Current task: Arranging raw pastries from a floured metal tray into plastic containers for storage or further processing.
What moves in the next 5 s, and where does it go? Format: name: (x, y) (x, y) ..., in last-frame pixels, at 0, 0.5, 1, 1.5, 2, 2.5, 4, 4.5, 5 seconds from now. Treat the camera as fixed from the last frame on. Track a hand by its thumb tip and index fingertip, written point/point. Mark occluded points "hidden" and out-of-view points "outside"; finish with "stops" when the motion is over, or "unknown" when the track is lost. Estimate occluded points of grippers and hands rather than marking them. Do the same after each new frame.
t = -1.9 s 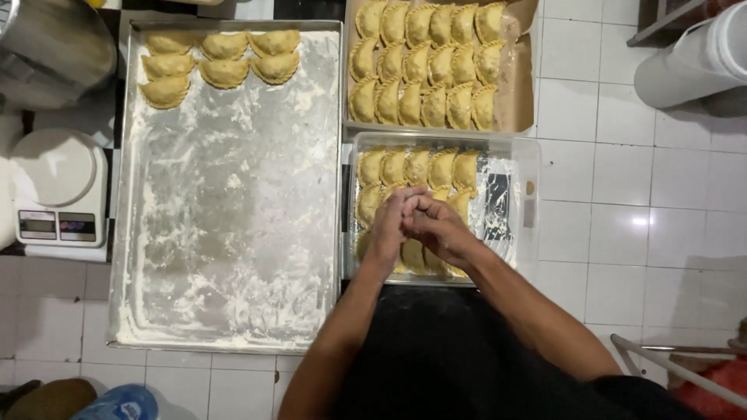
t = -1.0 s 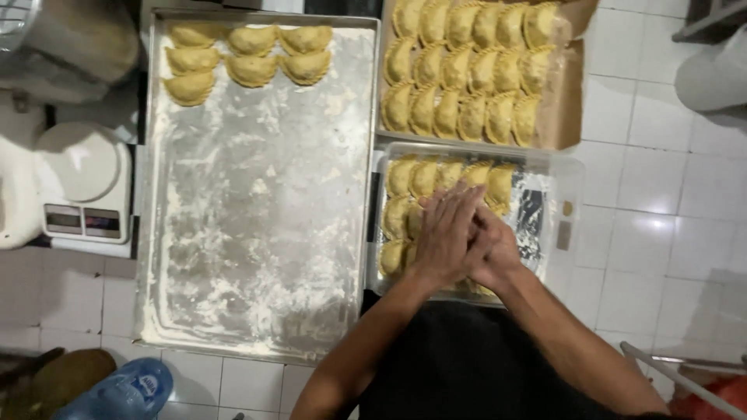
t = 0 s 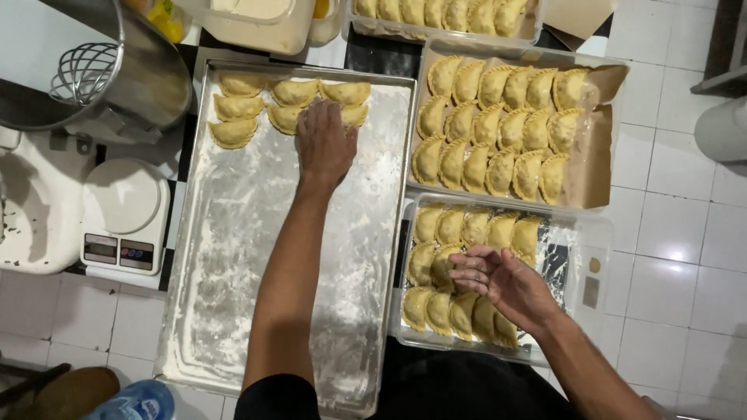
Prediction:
raw crescent-shaped yellow pastry: (349, 115) (349, 115) (348, 117) (349, 116) (353, 122) (368, 139) (387, 214) (382, 257) (371, 288)
left hand: (354, 130)/(338, 110) (354, 132)/(335, 109) (348, 130)/(337, 112) (349, 130)/(339, 115) (353, 136)/(345, 122) (369, 152)/(359, 141) (390, 228)/(379, 212) (387, 274)/(374, 257) (379, 303)/(366, 288)
right hand: (506, 248)/(468, 250) (500, 251)/(466, 252) (497, 252)/(465, 253) (495, 257)/(467, 255) (494, 258)/(466, 254) (492, 259)/(466, 258) (488, 283)/(461, 278) (477, 301)/(451, 293) (470, 313)/(446, 306)

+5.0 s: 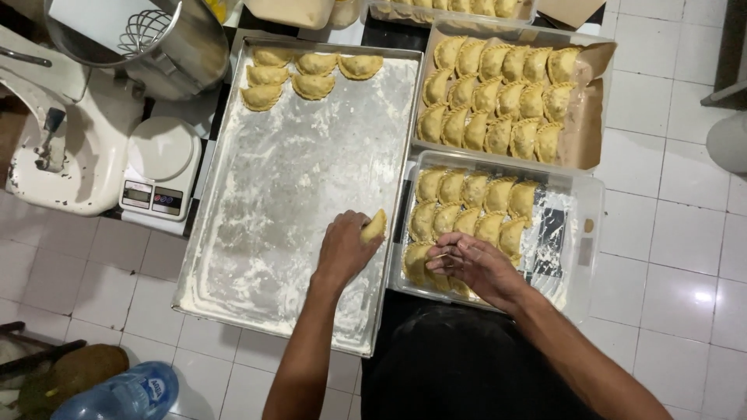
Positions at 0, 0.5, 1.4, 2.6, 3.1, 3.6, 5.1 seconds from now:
raw crescent-shaped yellow pastry: (373, 228) (352, 235) (352, 260) (359, 242) (384, 241) (420, 240) (520, 227)
left hand: (380, 240)/(369, 229) (366, 244)/(349, 235) (338, 235)/(365, 230) (377, 251)/(359, 237) (398, 246)/(382, 236) (429, 245)/(408, 234) (493, 255)/(476, 243)
right hand: (462, 244)/(441, 242) (448, 252)/(428, 252) (352, 289)/(339, 245) (374, 239)/(367, 235) (399, 260)/(390, 246) (425, 265)/(420, 246) (525, 224)/(518, 219)

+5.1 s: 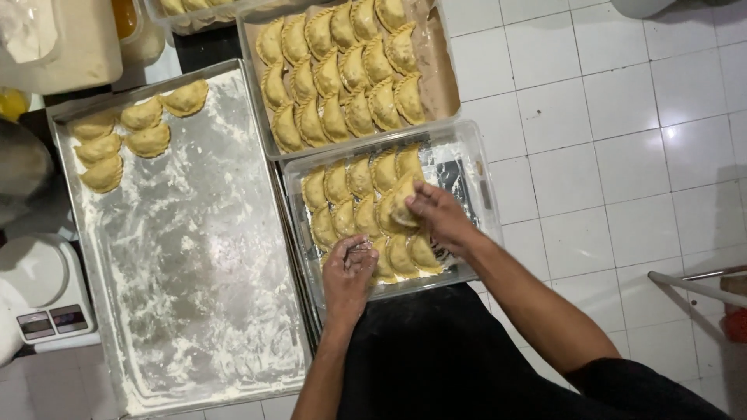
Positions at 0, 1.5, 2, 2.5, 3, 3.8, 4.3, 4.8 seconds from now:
raw crescent-shaped yellow pastry: (405, 201) (433, 158) stops
right hand: (404, 198)/(407, 188) (424, 177)/(440, 158) (431, 177)/(443, 148) (430, 177)/(442, 147) (414, 192)/(426, 158) (409, 205)/(425, 168) (409, 222)/(426, 185) (418, 201)/(429, 167)

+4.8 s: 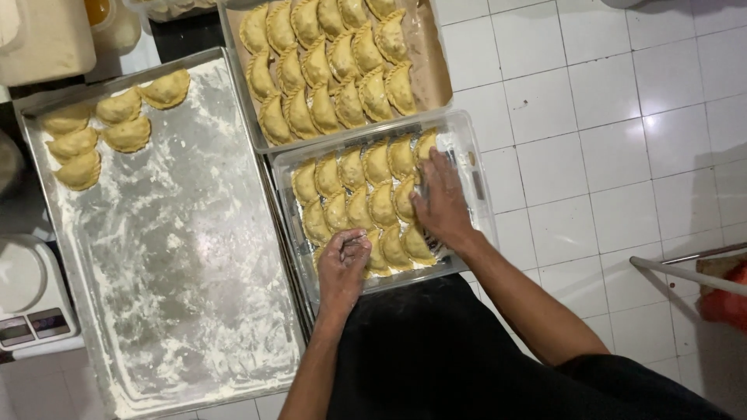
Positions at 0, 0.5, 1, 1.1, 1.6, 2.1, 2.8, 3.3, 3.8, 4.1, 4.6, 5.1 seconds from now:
left hand: (370, 241)/(362, 232) (369, 239)/(362, 231) (367, 240)/(362, 233) (367, 239)/(362, 231) (363, 240)/(359, 231) (294, 206)/(292, 202) (159, 158)/(164, 156) (125, 131)/(87, 137) (133, 118)/(94, 134) (137, 117)/(96, 135) (136, 117)/(93, 126) (136, 117)/(101, 125)
right hand: (412, 192)/(422, 157) (423, 165)/(423, 143) (421, 163)/(422, 142) (423, 161)/(423, 141) (420, 165)/(424, 141) (419, 167)/(425, 142) (353, 202)/(358, 210) (349, 195)/(354, 198) (338, 193)/(344, 191) (335, 195)/(342, 197) stops

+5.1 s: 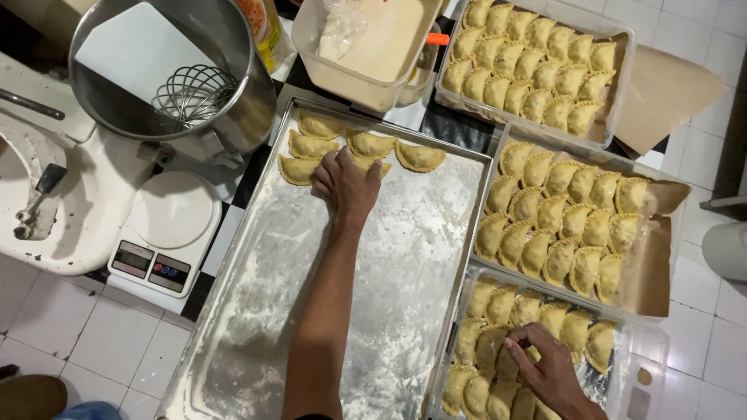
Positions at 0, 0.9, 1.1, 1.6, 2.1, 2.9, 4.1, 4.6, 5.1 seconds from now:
raw crescent-shaped yellow pastry: (366, 167) (366, 167) (366, 167) (366, 167) (366, 167) (370, 171) (375, 195) (478, 328) (502, 410)
left hand: (380, 164)/(346, 151) (367, 158)/(351, 146) (366, 155)/(350, 153) (340, 159)/(346, 149) (338, 157)/(342, 149) (364, 151)/(347, 156) (379, 207)/(369, 187) (474, 346)/(469, 315) outside/(496, 398)
right hand: (509, 342)/(510, 345) (512, 342)/(514, 347) (512, 342)/(513, 346) (512, 343)/(513, 346) (511, 344)/(513, 348) (509, 344)/(510, 348) (505, 350)/(506, 352) (537, 329)/(516, 319) outside/(491, 416)

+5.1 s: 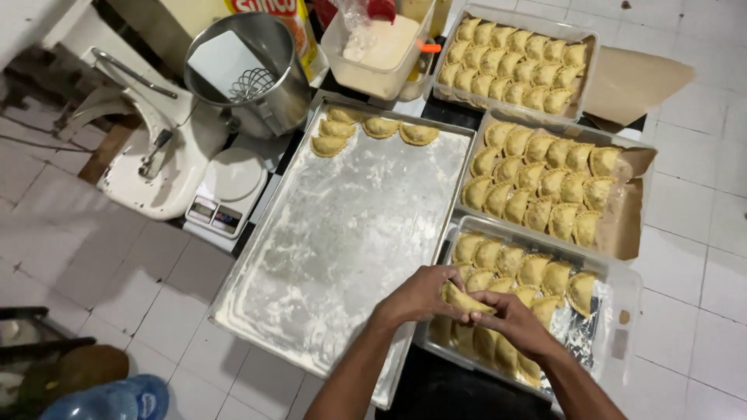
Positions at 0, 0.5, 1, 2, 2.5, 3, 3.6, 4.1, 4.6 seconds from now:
raw crescent-shaped yellow pastry: (467, 302) (491, 326) (537, 347) (572, 334) (576, 335) (551, 327) (511, 347) (468, 363) (502, 358)
left hand: (465, 320)/(463, 294) (494, 336)/(487, 298) (543, 343)/(536, 319) (567, 334)/(570, 316) (554, 339)/(554, 320) (550, 336)/(535, 339) (511, 353)/(499, 342) (475, 378)/(469, 351) (496, 360)/(494, 349)
right hand: (469, 318)/(462, 315) (490, 347)/(482, 335) (529, 355)/(520, 340) (554, 345)/(562, 326) (565, 343)/(572, 327) (535, 351)/(539, 330) (499, 368)/(513, 344) (453, 388)/(471, 360) (489, 368)/(505, 347)

